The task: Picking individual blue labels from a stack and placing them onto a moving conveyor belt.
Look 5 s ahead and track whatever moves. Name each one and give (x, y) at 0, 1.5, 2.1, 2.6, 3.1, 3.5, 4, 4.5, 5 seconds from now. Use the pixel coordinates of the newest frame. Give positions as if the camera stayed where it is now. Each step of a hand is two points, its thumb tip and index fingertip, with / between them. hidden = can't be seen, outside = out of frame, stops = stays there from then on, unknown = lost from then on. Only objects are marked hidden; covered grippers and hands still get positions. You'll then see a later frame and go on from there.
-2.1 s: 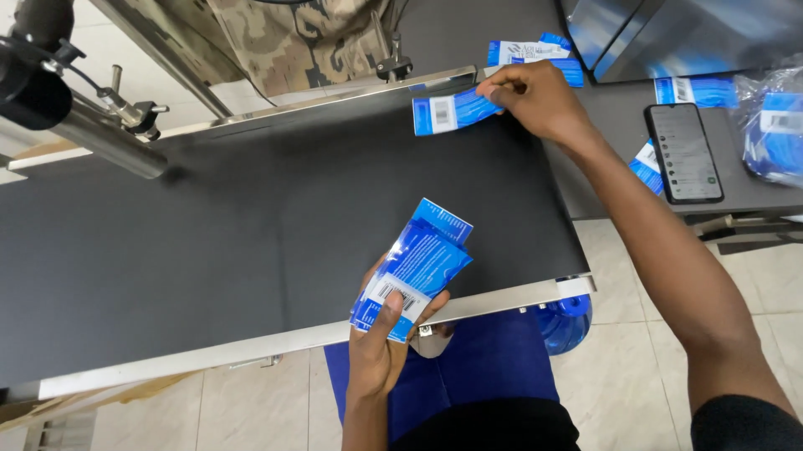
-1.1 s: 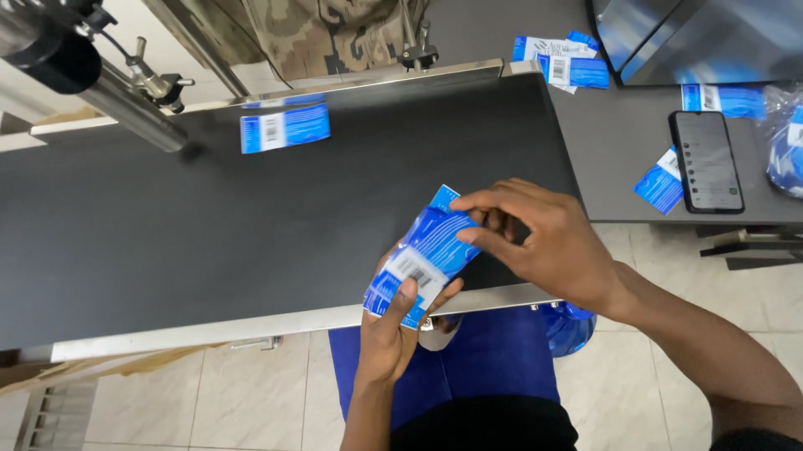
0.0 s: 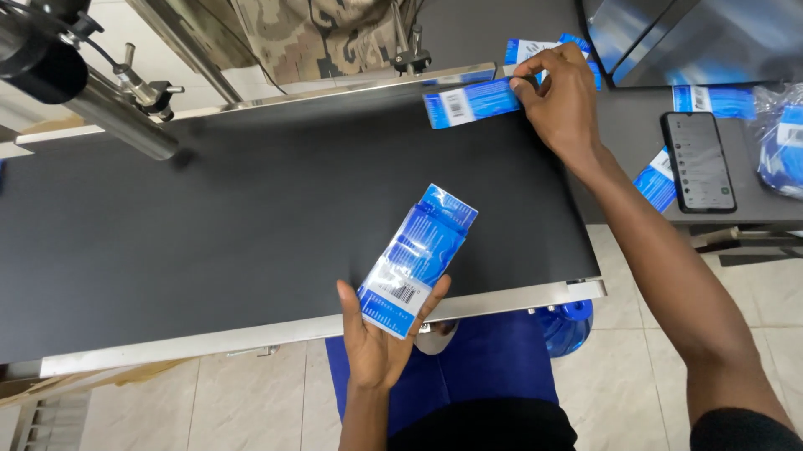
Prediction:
stack of blue labels: (418, 261) (418, 262) (421, 263) (417, 264) (412, 272) (408, 284) (422, 262) (422, 262) (413, 265)
blue barcode label: (474, 103) (87, 155) hidden hidden hidden hidden hidden hidden hidden
blue barcode label: hidden (488, 116) (473, 99) (354, 120) (354, 120) (354, 120) hidden hidden hidden
blue barcode label: hidden hidden hidden hidden (423, 257) (425, 250) (497, 114) (457, 104) (457, 104)
right hand: (517, 79)/(520, 76) (518, 106)/(529, 90) (505, 90)/(509, 84) (463, 216)/(462, 192) (465, 234)/(449, 208) (473, 225)/(458, 201) (545, 89)/(553, 65) (525, 79)/(520, 66) (450, 246)/(443, 215)

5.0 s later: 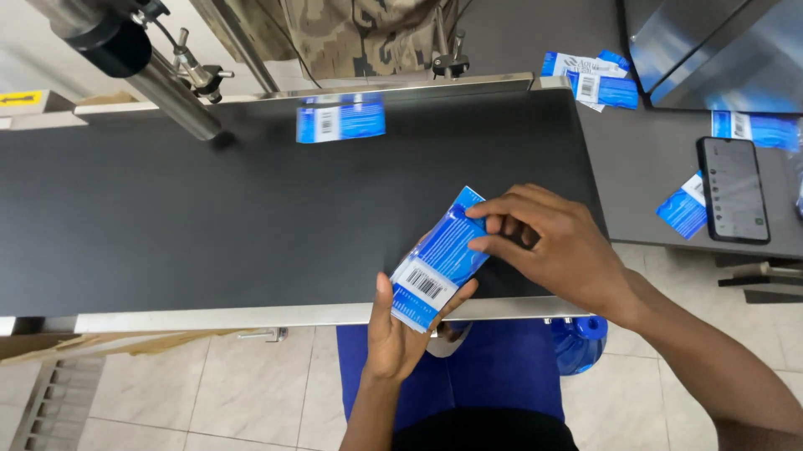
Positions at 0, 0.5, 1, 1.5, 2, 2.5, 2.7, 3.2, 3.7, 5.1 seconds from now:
blue barcode label: (443, 259) (536, 144) (538, 103) (112, 134) (112, 134) (112, 134) (112, 134) hidden hidden hidden
blue barcode label: hidden hidden hidden hidden (467, 234) (550, 116) (537, 106) (432, 113) (432, 113) hidden
blue barcode label: hidden hidden hidden hidden hidden hidden hidden hidden (447, 255) (415, 116)
right hand: (476, 248)/(472, 216) (572, 129)/(581, 119) (564, 99)/(570, 74) (511, 191)/(511, 189) (505, 209)/(505, 196) (584, 104)/(592, 84) (573, 92)/(574, 79) (541, 129)/(541, 132) (481, 235)/(476, 212) (520, 165)/(516, 165)

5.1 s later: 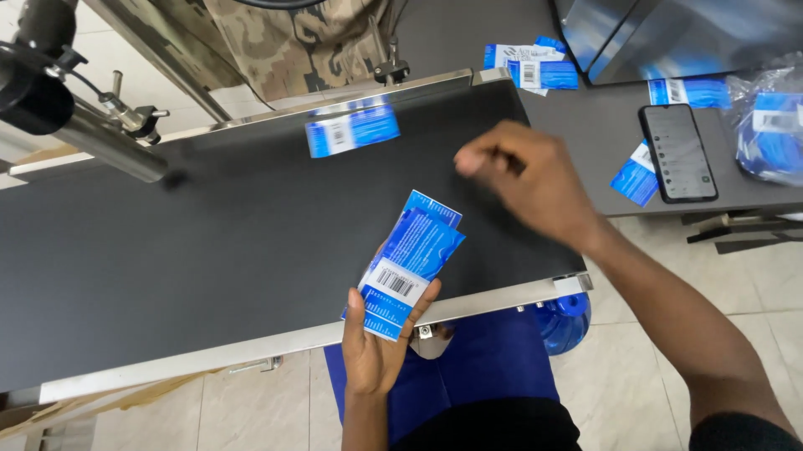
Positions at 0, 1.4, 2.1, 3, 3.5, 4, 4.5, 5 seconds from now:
stack of blue labels: (410, 266) (406, 265) (405, 262) (402, 266) (402, 263) (395, 266) (395, 272) (402, 263)
blue barcode label: hidden (487, 126) (400, 116) (400, 116) (400, 116) hidden hidden hidden
blue barcode label: hidden hidden hidden (477, 136) (435, 109) stops
blue barcode label: hidden hidden hidden hidden hidden (373, 276) (414, 198) (464, 104)
left hand: (351, 289)/(389, 247) (375, 289)/(390, 246) stops
right hand: (463, 162)/(461, 163) (515, 108)/(528, 88) (484, 112)/(484, 103) (504, 118)/(510, 94) (496, 89)/(493, 77) (430, 251)/(425, 217) (486, 155)/(490, 146) (505, 84)/(515, 69)

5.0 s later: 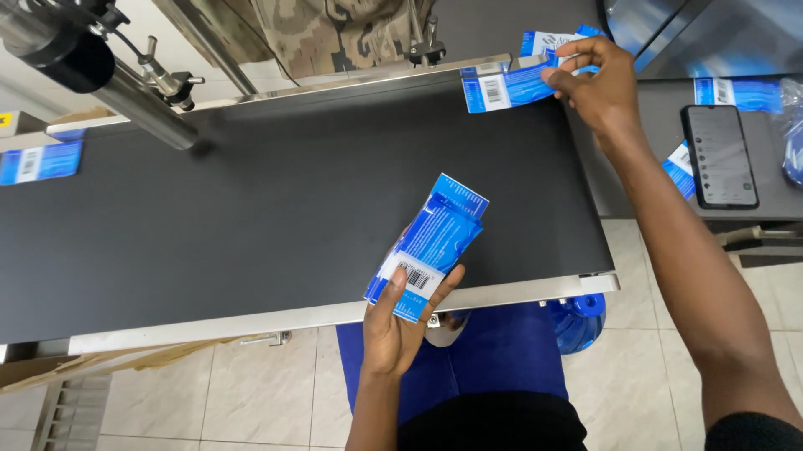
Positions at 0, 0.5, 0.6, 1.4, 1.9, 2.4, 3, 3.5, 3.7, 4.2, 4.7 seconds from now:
blue barcode label: (508, 88) (343, 116) (343, 116) (343, 116) (343, 116) hidden hidden hidden hidden hidden hidden
blue barcode label: hidden hidden hidden (518, 103) (434, 101) (434, 101) (434, 101) (434, 101) hidden hidden hidden
blue barcode label: hidden hidden hidden hidden hidden (422, 247) (507, 110) (449, 98) stops
blue barcode label: hidden hidden hidden hidden hidden hidden hidden hidden hidden (423, 243) (510, 103)
right hand: (545, 73)/(557, 57) (484, 176)/(486, 165) (464, 226)/(463, 194) (551, 89)/(562, 77) (527, 85)/(534, 77) (452, 230)/(450, 205) (541, 95)/(552, 85) (515, 93)/(531, 72) (491, 143)/(496, 144) (454, 223)/(452, 204) (553, 85)/(552, 74)

